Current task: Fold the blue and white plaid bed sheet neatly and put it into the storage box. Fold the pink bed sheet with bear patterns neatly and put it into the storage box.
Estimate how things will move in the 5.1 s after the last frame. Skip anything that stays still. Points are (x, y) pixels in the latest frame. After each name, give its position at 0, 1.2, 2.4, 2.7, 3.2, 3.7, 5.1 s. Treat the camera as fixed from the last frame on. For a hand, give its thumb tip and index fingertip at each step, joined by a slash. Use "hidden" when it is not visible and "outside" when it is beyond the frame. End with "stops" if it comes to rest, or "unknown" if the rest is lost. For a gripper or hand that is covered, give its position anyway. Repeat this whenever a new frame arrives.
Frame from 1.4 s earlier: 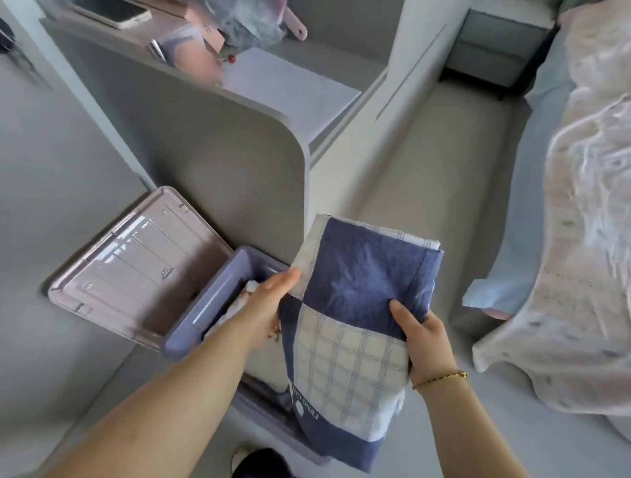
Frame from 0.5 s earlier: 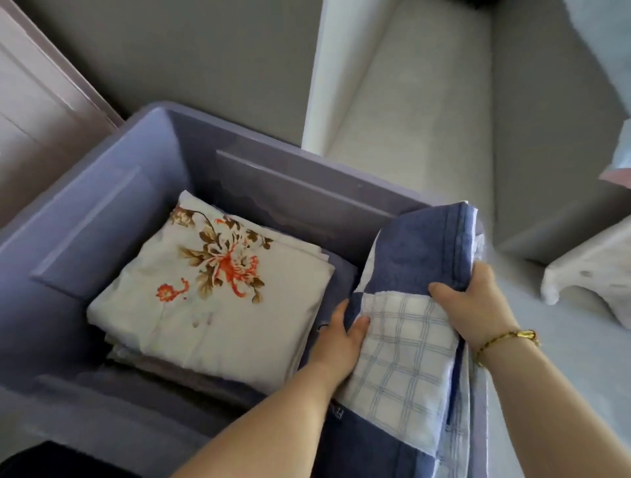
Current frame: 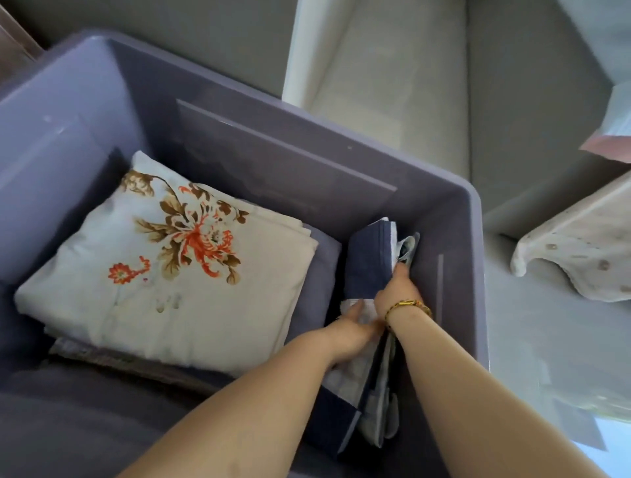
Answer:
blue and white plaid bed sheet: (363, 340) (362, 353) (362, 353) hidden hidden hidden hidden
pink bear-patterned bed sheet: (587, 241) (587, 241) (587, 241) (587, 241) (587, 241) outside outside
left hand: (384, 316)/(362, 293) (380, 282)/(393, 273) unknown
right hand: (381, 293)/(392, 268) (456, 256)/(479, 218) unknown

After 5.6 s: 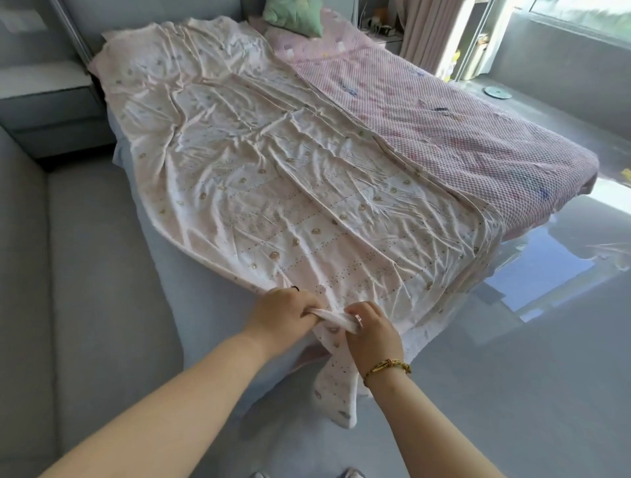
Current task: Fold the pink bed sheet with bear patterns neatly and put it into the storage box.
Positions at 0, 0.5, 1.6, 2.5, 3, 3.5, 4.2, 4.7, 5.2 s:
pink bear-patterned bed sheet: (291, 187) (291, 187) (274, 173) (292, 183) (298, 193) (301, 185) (280, 181) (281, 175) (282, 203)
left hand: (328, 306)/(326, 303) (231, 300)/(229, 289) (294, 202)/(296, 201) (362, 251)/(342, 245) (449, 270)/(436, 267) (425, 221)/(452, 204) (506, 222)/(510, 227) (413, 168)/(423, 169) (394, 181)/(392, 182)
right hand: (350, 317)/(342, 306) (426, 304)/(408, 306) (336, 176)/(340, 177) (394, 273)/(390, 273) (442, 282)/(461, 290) (492, 270)/(487, 273) (507, 216)/(491, 211) (466, 209)/(463, 213) (426, 175)/(431, 181)

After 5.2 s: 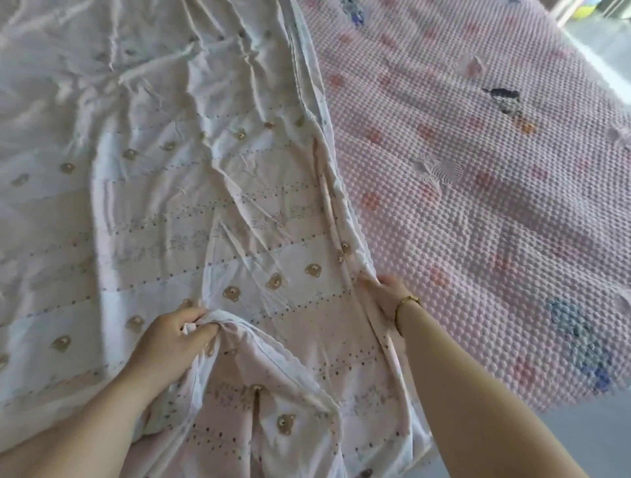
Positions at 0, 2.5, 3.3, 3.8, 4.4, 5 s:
pink bear-patterned bed sheet: (177, 197) outside (144, 177) (205, 190) (132, 182) outside
right hand: (357, 274)/(362, 289) outside (479, 203)/(464, 190) (424, 312)/(444, 290) (369, 276)/(383, 245) outside

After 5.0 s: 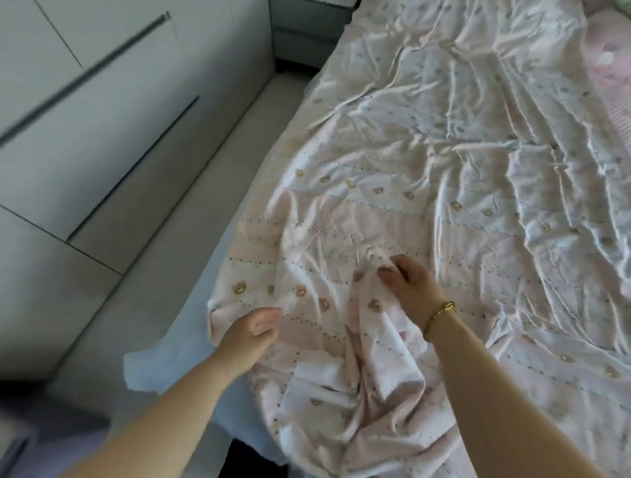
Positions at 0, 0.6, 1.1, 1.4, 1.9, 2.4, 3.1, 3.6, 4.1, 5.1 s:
pink bear-patterned bed sheet: (434, 207) (380, 202) (307, 225) (284, 222) (281, 210) (270, 232) (237, 251) (252, 240) (288, 228) (388, 337)
left hand: (280, 326)/(290, 308) (297, 360)/(293, 327) (127, 396)/(95, 418) (159, 362)/(168, 367) (211, 362)/(206, 369) (95, 379)/(97, 382) (82, 378)/(72, 404) (128, 383)/(107, 404) (124, 376)/(137, 365) (25, 423)/(32, 416)
right hand: (377, 269)/(381, 278) (381, 225)/(376, 228) (342, 178)/(339, 179) (274, 187)/(280, 193) (267, 258)/(270, 267) (283, 224)/(286, 230) (242, 177)/(250, 177) (267, 237)/(276, 220) (315, 376)/(309, 393) outside

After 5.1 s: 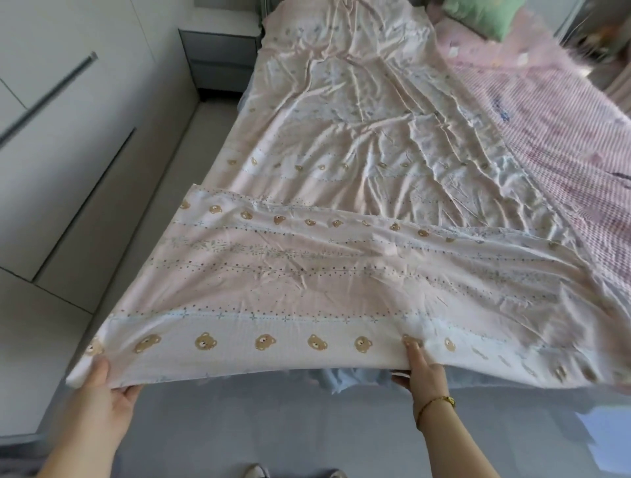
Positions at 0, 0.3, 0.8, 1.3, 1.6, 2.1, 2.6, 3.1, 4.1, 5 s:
pink bear-patterned bed sheet: (355, 197) (345, 192) (327, 227) (369, 404) (388, 368) (340, 176) (332, 130) (347, 139) (469, 185) (463, 162)
left hand: (106, 349)/(113, 337) (69, 352)/(93, 340) outside outside outside (90, 248)/(128, 244) (182, 148)/(187, 156) (327, 215)/(325, 207) (529, 287)/(532, 295) (519, 248)/(515, 260)
right hand: (401, 339)/(398, 353) (425, 344)/(425, 352) (440, 390)/(433, 392) outside outside (461, 241)/(455, 276) (376, 157)/(382, 165) (435, 229)/(423, 224) (563, 274)/(547, 277) (560, 255)/(569, 257)

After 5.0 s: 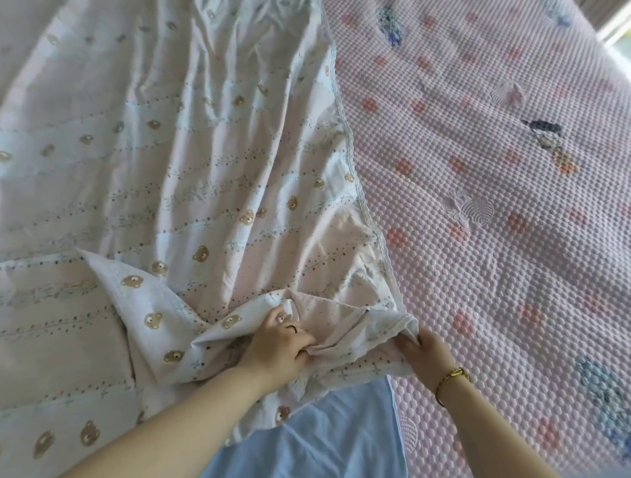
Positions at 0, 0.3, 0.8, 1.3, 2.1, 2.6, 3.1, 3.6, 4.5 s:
pink bear-patterned bed sheet: (187, 212) (185, 192) (293, 193) (270, 202) (261, 188) (323, 174) (313, 176) (298, 178) (331, 191)
left hand: (311, 350)/(314, 361) (318, 247)/(325, 260) (406, 266)/(382, 229) (322, 276)/(316, 267) (242, 218)/(233, 218) (429, 212)/(419, 182) (331, 217)/(329, 208) (338, 211)/(353, 204) (438, 218)/(421, 207)
right hand: (393, 332)/(397, 347) (414, 332)/(427, 352) (483, 361)/(501, 368) (428, 233)/(437, 239) (448, 217)/(430, 234) (460, 295)/(468, 304) (436, 299)/(436, 323) (408, 236)/(422, 237) (500, 329)/(492, 326)

